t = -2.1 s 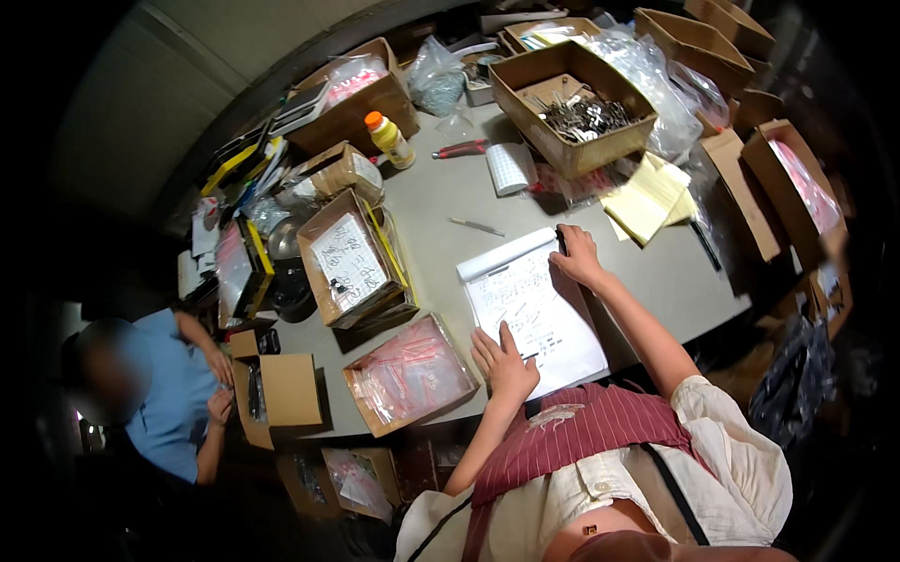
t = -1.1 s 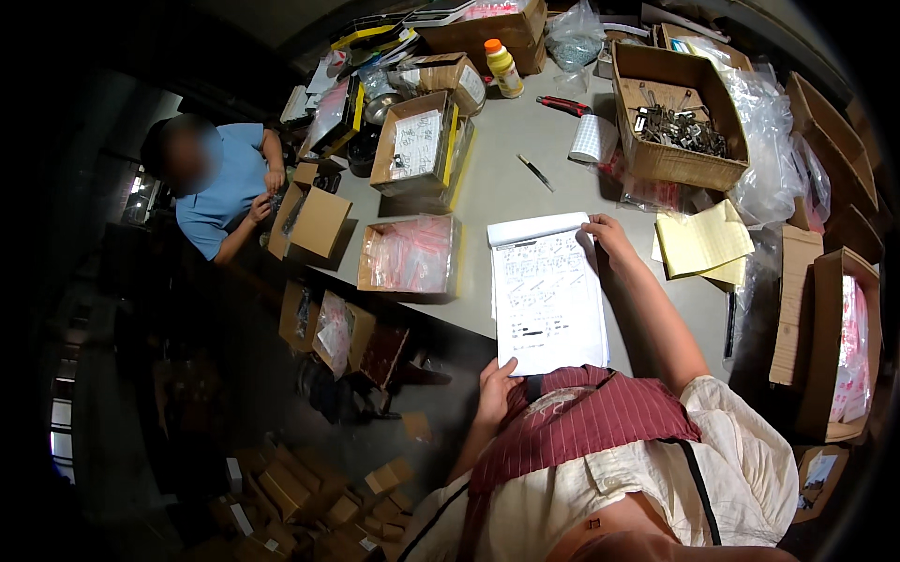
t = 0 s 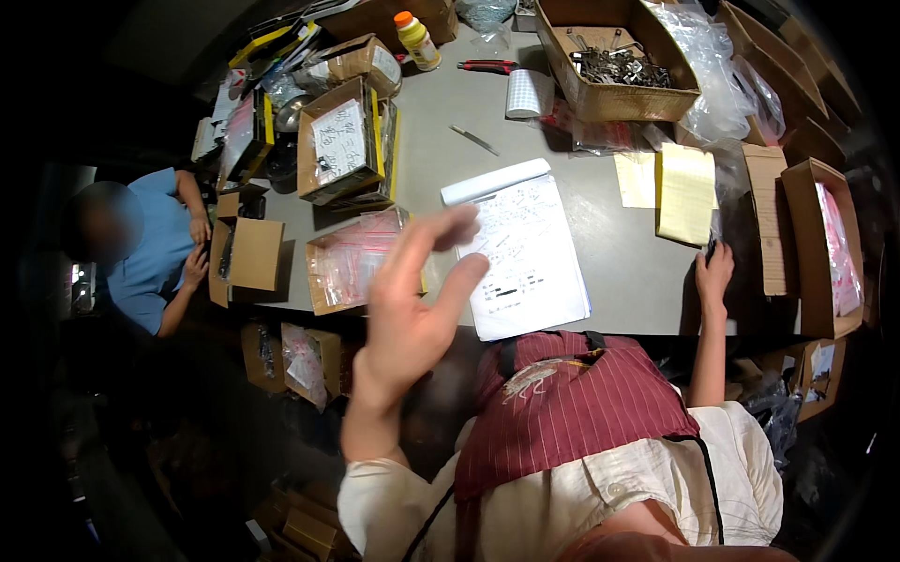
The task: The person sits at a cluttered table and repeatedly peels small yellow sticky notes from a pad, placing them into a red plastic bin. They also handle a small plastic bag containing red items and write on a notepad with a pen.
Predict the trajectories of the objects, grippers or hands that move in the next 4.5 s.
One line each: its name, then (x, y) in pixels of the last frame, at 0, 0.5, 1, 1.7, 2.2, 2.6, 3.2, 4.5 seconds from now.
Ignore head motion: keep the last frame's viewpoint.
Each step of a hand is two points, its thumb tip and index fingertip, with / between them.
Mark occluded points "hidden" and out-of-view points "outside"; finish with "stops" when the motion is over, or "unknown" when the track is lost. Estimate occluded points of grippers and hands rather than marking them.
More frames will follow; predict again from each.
black marker: (710, 251) (693, 253) (694, 212) (665, 232) stops
black pen with clear cap: (474, 139) (474, 139) (468, 144) (460, 151) (529, 282) (538, 311) (552, 270) (533, 263)
left hand: (480, 265)/(469, 223) (569, 470)/(630, 385) (657, 519)/(695, 306) (503, 155)/(510, 144) (486, 261)/(491, 251) (490, 331)/(487, 341) (467, 301)/(468, 295) (478, 301)/(479, 294)
right hand: (704, 253)/(717, 237) (692, 261)/(701, 256) (692, 229)/(701, 225) (661, 279)/(663, 258) (512, 287)/(512, 268) (515, 302)/(510, 314) (524, 257)/(520, 256) (504, 246)/(518, 260)

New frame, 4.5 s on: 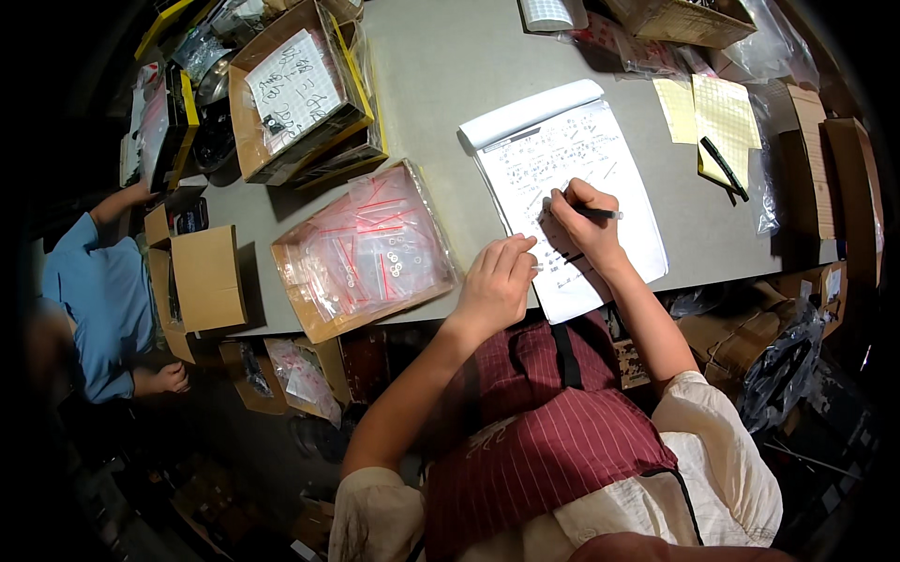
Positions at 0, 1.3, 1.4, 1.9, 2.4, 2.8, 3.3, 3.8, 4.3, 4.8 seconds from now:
black pen with clear cap: (589, 212) (607, 207) (608, 207) (634, 218) (662, 271) (686, 254) (695, 262) (687, 268) (683, 272) (668, 269)
right hand: (554, 195)/(574, 212) (574, 188)/(592, 207) (575, 187)/(592, 207) (604, 193)/(616, 217) (670, 244)/(635, 262) (713, 224)/(674, 250) (709, 229)/(684, 261) (702, 223)/(677, 261) (684, 230)/(668, 271) (648, 263)/(637, 256)

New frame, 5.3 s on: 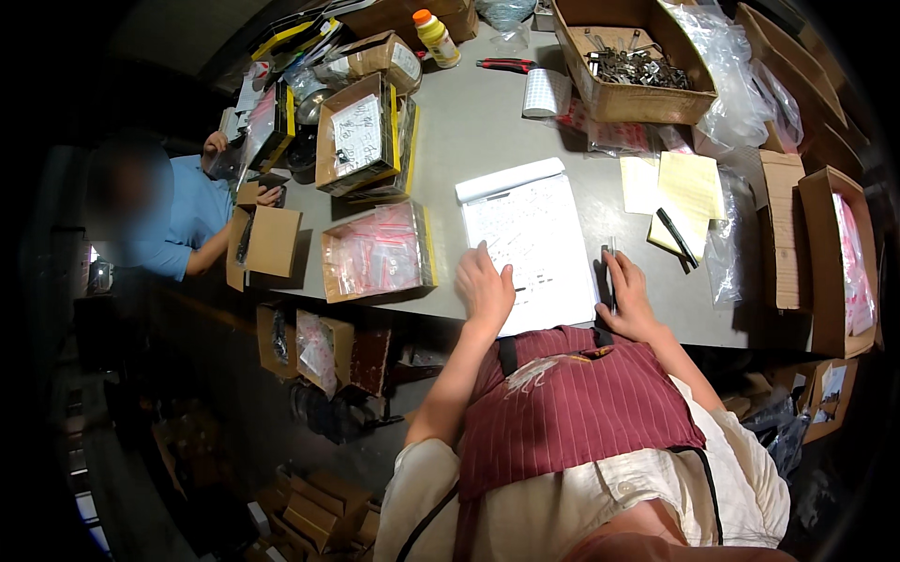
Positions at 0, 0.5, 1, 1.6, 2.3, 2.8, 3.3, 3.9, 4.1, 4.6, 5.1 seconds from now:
black pen with clear cap: (612, 275) (624, 258) (624, 252) (624, 251) (623, 249) (623, 251) (623, 253) (631, 256) stops
left hand: (508, 270)/(482, 243) (507, 258)/(482, 232) (525, 268)/(501, 240) (529, 263)/(509, 235) (548, 259)/(529, 227) (555, 259)/(549, 220) (561, 268)/(550, 223) (492, 292)/(468, 266) (496, 284)/(469, 262) (485, 313)/(475, 312) (499, 335)/(499, 329)
right hand: (602, 306)/(608, 254) (607, 290)/(620, 243) (607, 289)/(617, 247) unknown

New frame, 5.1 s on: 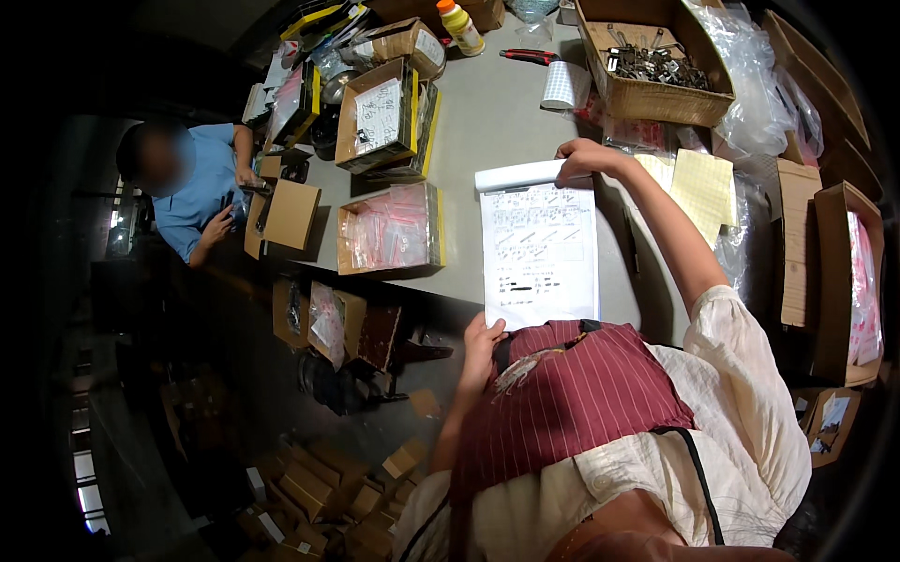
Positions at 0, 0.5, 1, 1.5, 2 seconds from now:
white notepad with handwriting: (539, 246) (555, 234) (663, 144) (675, 83) (562, 142)
left hand: (502, 320)/(503, 314) (504, 298)/(504, 288) (553, 247)/(562, 238) (532, 260)/(539, 256) (533, 262)/(534, 256)
right hand: (562, 176)/(559, 168) (606, 258)/(596, 234) (718, 168)/(708, 147) (728, 98)/(710, 89) (610, 115)/(601, 105)

